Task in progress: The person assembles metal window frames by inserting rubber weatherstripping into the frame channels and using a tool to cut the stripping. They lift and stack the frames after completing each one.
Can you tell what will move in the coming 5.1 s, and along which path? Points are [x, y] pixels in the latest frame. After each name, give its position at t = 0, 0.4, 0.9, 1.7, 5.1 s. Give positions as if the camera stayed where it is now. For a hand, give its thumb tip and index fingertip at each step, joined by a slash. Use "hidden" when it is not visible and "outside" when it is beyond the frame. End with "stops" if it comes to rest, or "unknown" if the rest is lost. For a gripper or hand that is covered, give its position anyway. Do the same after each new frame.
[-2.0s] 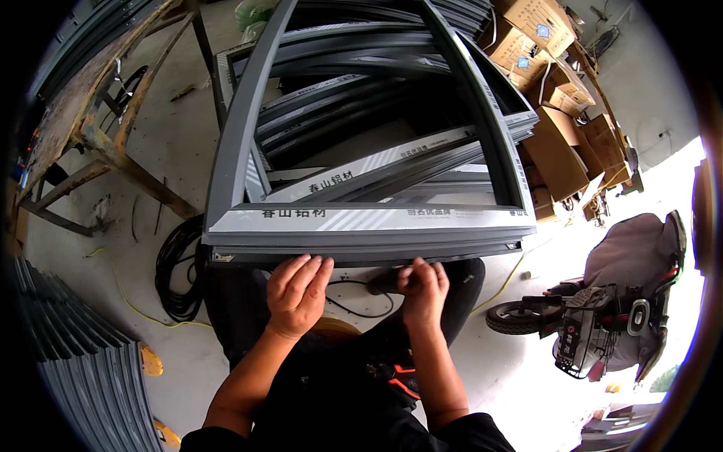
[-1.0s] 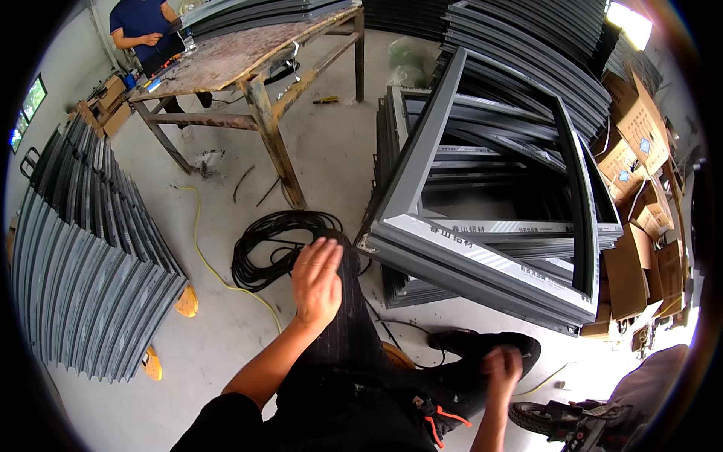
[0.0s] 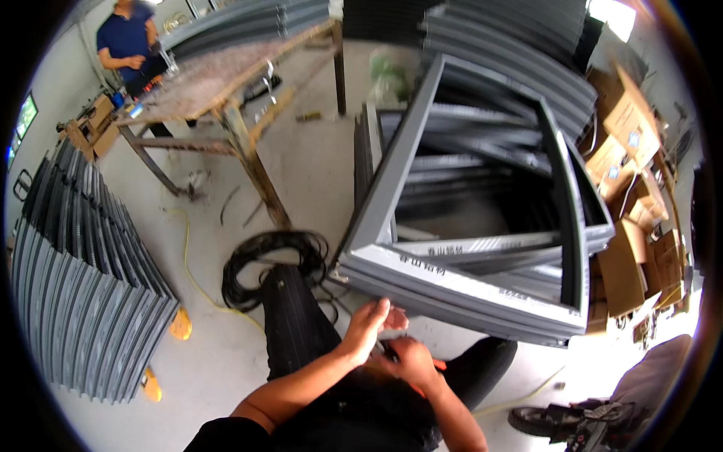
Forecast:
orange-handled cutting pliers: [409, 364] [404, 349] [385, 375] [353, 415] [353, 415]
left hand: [382, 301]/[396, 314] [352, 371]/[359, 362] [359, 366]/[364, 367] [510, 383]/[523, 391] unknown
right hand: [379, 358]/[390, 348] [359, 346]/[360, 328] [356, 399]/[362, 385] [552, 215]/[558, 211] unknown

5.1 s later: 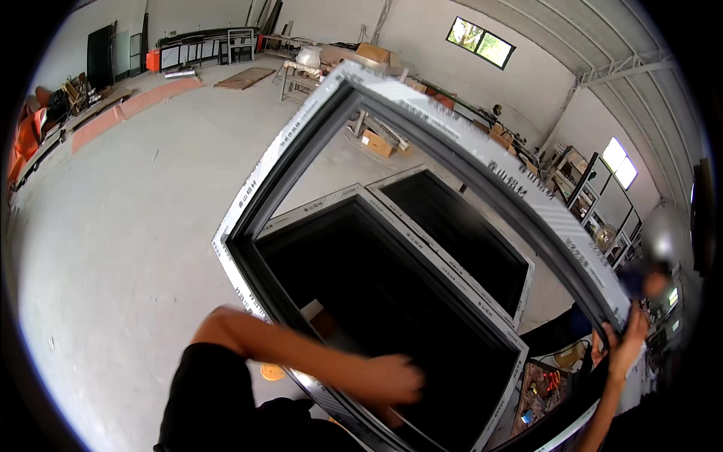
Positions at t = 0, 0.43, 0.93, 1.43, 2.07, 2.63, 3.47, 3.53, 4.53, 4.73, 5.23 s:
gray aluminum window frame: [418, 277] [374, 313] [430, 340] [506, 450] outside hidden hidden hidden hidden hidden hidden
left hand: [407, 416]/[419, 386] [355, 402]/[326, 390] [346, 415]/[356, 391] [368, 413]/[377, 393] outside unknown
right hand: [614, 330]/[639, 301] [519, 335]/[529, 315] outside outside/[488, 451] outside outside outside outside outside outside outside

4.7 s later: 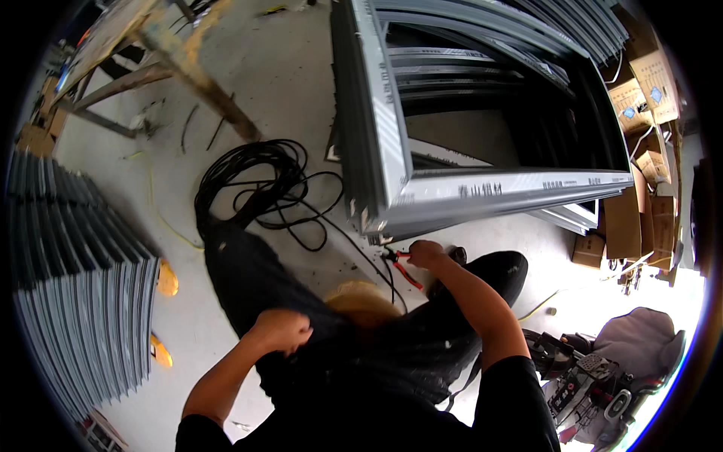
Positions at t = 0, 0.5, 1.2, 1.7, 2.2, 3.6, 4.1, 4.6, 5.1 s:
orange-handled cutting pliers: [400, 263] [372, 257] hidden hidden hidden [389, 281] [624, 374] [452, 290] [365, 390]
long black rubber weatherstrip: [254, 186] [254, 186] [254, 186] [254, 186] [254, 186] [232, 202] [284, 209] [223, 182] [323, 219]
left hand: [311, 334]/[299, 342] [223, 274]/[220, 282] [226, 233]/[224, 243] [239, 216]/[236, 227] [228, 222]/[226, 230] [278, 266]/[276, 271] [204, 264]/[213, 252] [115, 189]/[131, 167] [273, 242]/[306, 250]
right hand: [408, 270]/[415, 267] [373, 259]/[384, 259] [365, 275]/[374, 277] [357, 270]/[365, 272] [358, 273]/[366, 274] [400, 288]/[398, 281] [604, 339]/[605, 330] [463, 299]/[461, 278] [377, 411]/[347, 357]

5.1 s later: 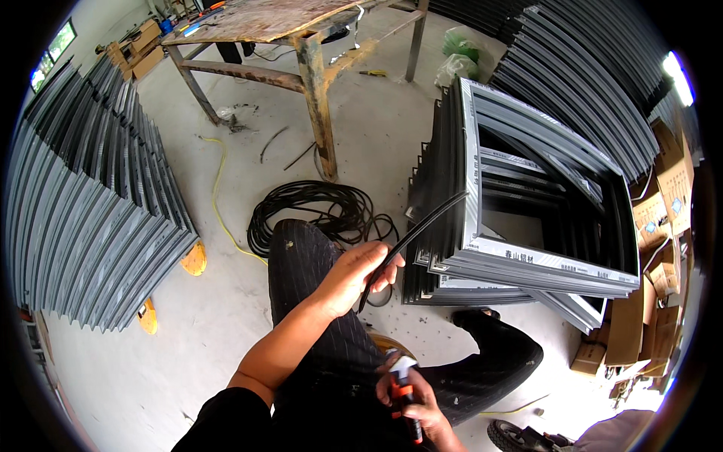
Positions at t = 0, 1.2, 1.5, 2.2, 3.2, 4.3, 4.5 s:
gray aluminum window frame: [544, 192] [544, 192] [544, 192] [544, 192] [555, 196] [544, 176] [541, 185]
orange-handled cutting pliers: [402, 390] [430, 336] [429, 336] [458, 398] [444, 407] stops
long black rubber weatherstrip: [378, 266] [408, 315] [408, 316] [397, 305] [338, 283] [382, 262] [370, 276]
left hand: [383, 247]/[399, 264] [407, 321]/[411, 313] [405, 321]/[410, 314] [409, 309]/[406, 308] [347, 275]/[357, 289] [402, 243]/[407, 257] [389, 254]/[394, 266]
right hand: [406, 412]/[384, 368] [415, 353]/[432, 324] [416, 351]/[431, 323] [445, 403]/[458, 388] [530, 245]/[535, 261] [530, 252]/[535, 266] [514, 261]/[521, 272]

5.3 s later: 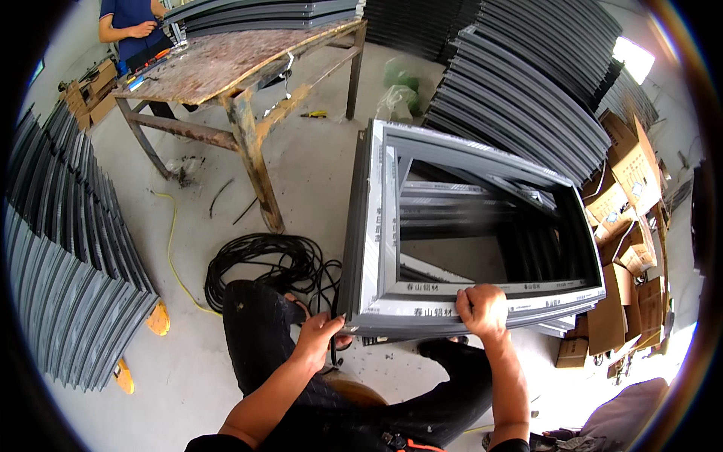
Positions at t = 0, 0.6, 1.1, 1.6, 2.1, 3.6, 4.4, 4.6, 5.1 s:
long black rubber weatherstrip: [333, 333] [357, 345] [349, 346] [356, 354] [361, 355] [358, 359] [362, 355] stops
left hand: [341, 316]/[344, 324] [364, 339]/[367, 340] [352, 335]/[360, 343] [348, 337]/[355, 333] [360, 334]/[354, 323] [359, 319]/[362, 325] [358, 286]/[359, 297] [358, 273]/[357, 285] [358, 257]/[360, 271]
right hand: [461, 293]/[470, 305] [478, 292]/[488, 302] [477, 289]/[481, 293] [348, 394]/[362, 372] [373, 387]/[377, 383] [363, 392]/[366, 389] [376, 389]/[378, 385] [388, 384]/[390, 379] [404, 372]/[406, 361]

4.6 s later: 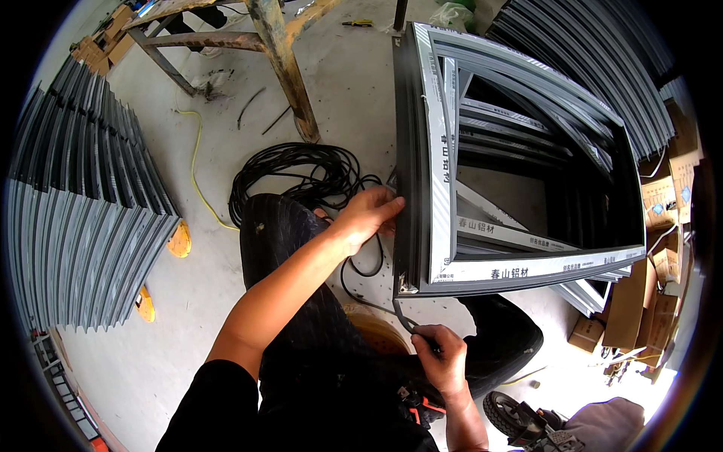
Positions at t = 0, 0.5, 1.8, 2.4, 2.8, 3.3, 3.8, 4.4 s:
gray aluminum window frame: [525, 167] [525, 167] [525, 167] [525, 167] [525, 167] [529, 174] [503, 147] [491, 128]
long black rubber weatherstrip: [396, 299] [400, 298] [420, 292] [423, 291] [438, 297] [522, 286] [484, 233] [418, 192]
left hand: [403, 198]/[400, 213] [406, 178]/[405, 195] [401, 286]/[402, 299] [413, 292]/[414, 299] [416, 288]/[419, 294] [409, 291]/[414, 296] [337, 198]/[343, 208] [312, 109]/[322, 118]
right hand: [416, 339]/[419, 333] [437, 328]/[442, 316] [446, 303]/[445, 296] [445, 305]/[445, 298] [488, 313]/[486, 297] [605, 257]/[610, 245] [546, 218]/[551, 233] [549, 258]/[553, 242]

